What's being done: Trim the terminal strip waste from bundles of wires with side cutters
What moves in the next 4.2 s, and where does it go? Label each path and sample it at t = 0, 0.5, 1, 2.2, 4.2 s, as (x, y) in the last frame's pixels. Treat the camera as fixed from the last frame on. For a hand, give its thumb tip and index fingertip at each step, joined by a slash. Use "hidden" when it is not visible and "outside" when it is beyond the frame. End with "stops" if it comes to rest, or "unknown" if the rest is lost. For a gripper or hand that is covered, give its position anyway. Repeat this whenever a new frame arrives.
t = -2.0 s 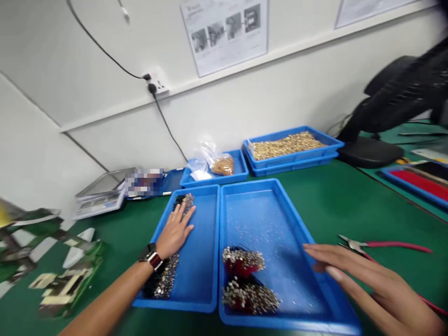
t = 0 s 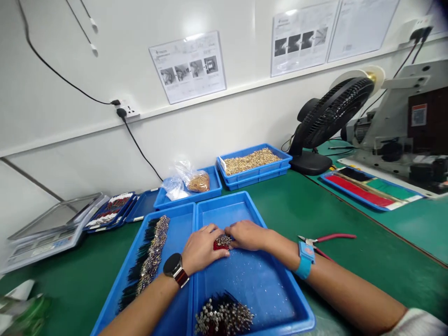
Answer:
bundle of red and green wires with metal terminals: (223, 243) (220, 244) (218, 243) (196, 217) hidden
left hand: (228, 252)/(225, 237) (224, 243)/(225, 238) (216, 239)/(219, 241) (193, 206)/(198, 203) (229, 277)/(222, 286)
right hand: (229, 247)/(228, 237) (231, 244)/(226, 232) (229, 243)/(226, 239) (210, 236)/(207, 201) (202, 259)/(205, 256)

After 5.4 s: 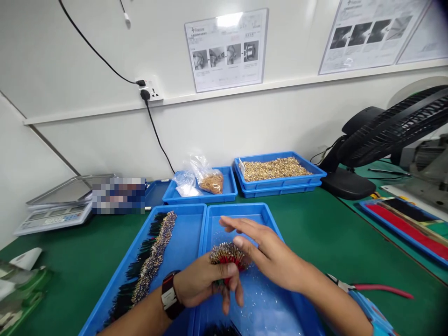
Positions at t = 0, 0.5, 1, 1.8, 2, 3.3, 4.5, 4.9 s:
bundle of red and green wires with metal terminals: (227, 260) (225, 266) (224, 255) (222, 254) (222, 255) (222, 260) (220, 252) (220, 255)
left hand: (238, 271)/(238, 284) (233, 285)/(236, 297) (236, 264)/(244, 269) (238, 265)/(243, 267) (237, 260)/(241, 271) (239, 272)/(244, 277) (235, 253)/(239, 261) (238, 262)/(244, 272)
right hand: (231, 244)/(215, 225) (222, 260)/(210, 250) (231, 243)/(216, 223) (231, 242)/(218, 235) (232, 242)/(217, 236) (227, 252)/(219, 250) (235, 240)/(230, 236) (236, 243)/(234, 244)

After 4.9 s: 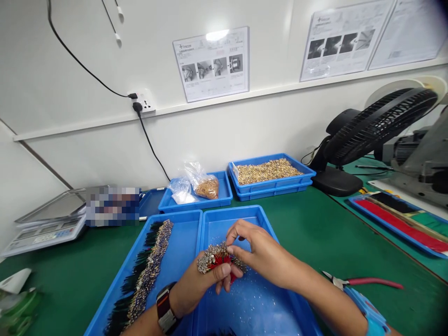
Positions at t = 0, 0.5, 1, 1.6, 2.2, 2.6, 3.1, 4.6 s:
bundle of red and green wires with metal terminals: (216, 259) (217, 261) (215, 263) (211, 260) (214, 262) (208, 251) (207, 255) (212, 259)
left hand: (233, 265)/(240, 275) (234, 265)/(239, 275) (234, 268)/(238, 282) (230, 263)/(235, 283) (228, 268)/(234, 283) (224, 251)/(231, 260) (225, 254)/(230, 262) (232, 262)/(238, 260)
right hand: (231, 247)/(229, 247) (234, 248)/(230, 253) (228, 249)/(226, 256) (223, 257)/(212, 242) (223, 252)/(220, 255) (229, 242)/(225, 241) (226, 245)/(224, 246) (220, 250)/(225, 255)

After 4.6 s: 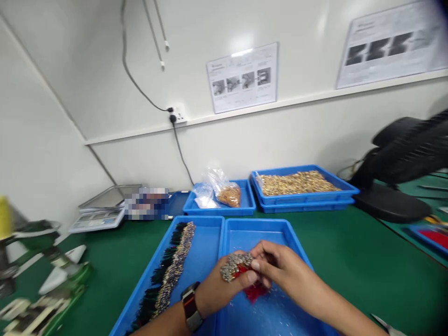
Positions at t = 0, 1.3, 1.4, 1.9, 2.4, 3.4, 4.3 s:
bundle of red and green wires with metal terminals: (237, 267) (236, 272) (236, 273) (236, 248) (241, 266) (235, 264) (236, 265)
red-handled side cutters: hidden hidden hidden outside (341, 306) (279, 265) (279, 271)
right hand: (246, 259)/(249, 265) (221, 292)/(213, 262) (247, 288)/(237, 238) outside/(403, 314) (344, 308)/(325, 284) (284, 289)/(278, 262) (282, 295)/(279, 273)

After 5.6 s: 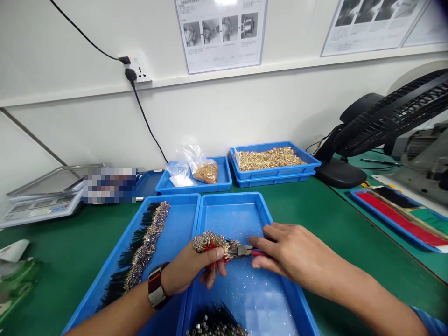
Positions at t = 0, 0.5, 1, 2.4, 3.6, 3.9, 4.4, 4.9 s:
left hand: (227, 250)/(224, 266) (226, 252)/(224, 264) (226, 255)/(226, 268) (228, 253)/(228, 264) (228, 244)/(226, 257) (230, 247)/(227, 260) (225, 240)/(226, 254) (226, 249)/(225, 261)
right hand: (253, 266)/(252, 247) (253, 264)/(250, 241) (251, 268)/(247, 244) (254, 267)/(257, 252) (253, 267)/(258, 253) (254, 259)/(253, 237) (252, 261)/(256, 246) (254, 263)/(256, 244)

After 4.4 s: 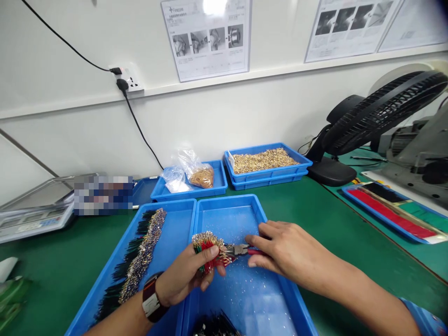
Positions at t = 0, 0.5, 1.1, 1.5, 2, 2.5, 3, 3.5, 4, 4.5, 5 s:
bundle of red and green wires with metal terminals: (209, 248) (208, 252) (210, 258) (208, 251) (209, 254) (208, 254) (207, 259) (211, 253) (210, 255) (209, 253) (208, 258)
red-handled side cutters: (249, 250) (251, 251) (249, 257) (253, 255) (249, 255) (251, 254) (249, 261) (252, 250) (251, 255) (251, 250) (250, 257)
left hand: (220, 244)/(222, 258) (221, 253)/(222, 266) (221, 256)/(224, 269) (221, 249)/(220, 262) (221, 254)/(220, 266) (221, 254)/(218, 266) (218, 259)/(220, 269) (223, 253)/(221, 268) (222, 251)/(220, 267) (222, 252)/(219, 264) (220, 257)/(219, 269)
right hand: (248, 264)/(251, 248) (249, 265)/(251, 246) (249, 270)/(250, 251) (250, 268)/(255, 254) (249, 269)/(250, 250) (250, 269)/(251, 250) (249, 276)/(250, 255) (251, 263)/(250, 243) (249, 269)/(254, 253) (250, 266)/(250, 245) (249, 273)/(251, 253)

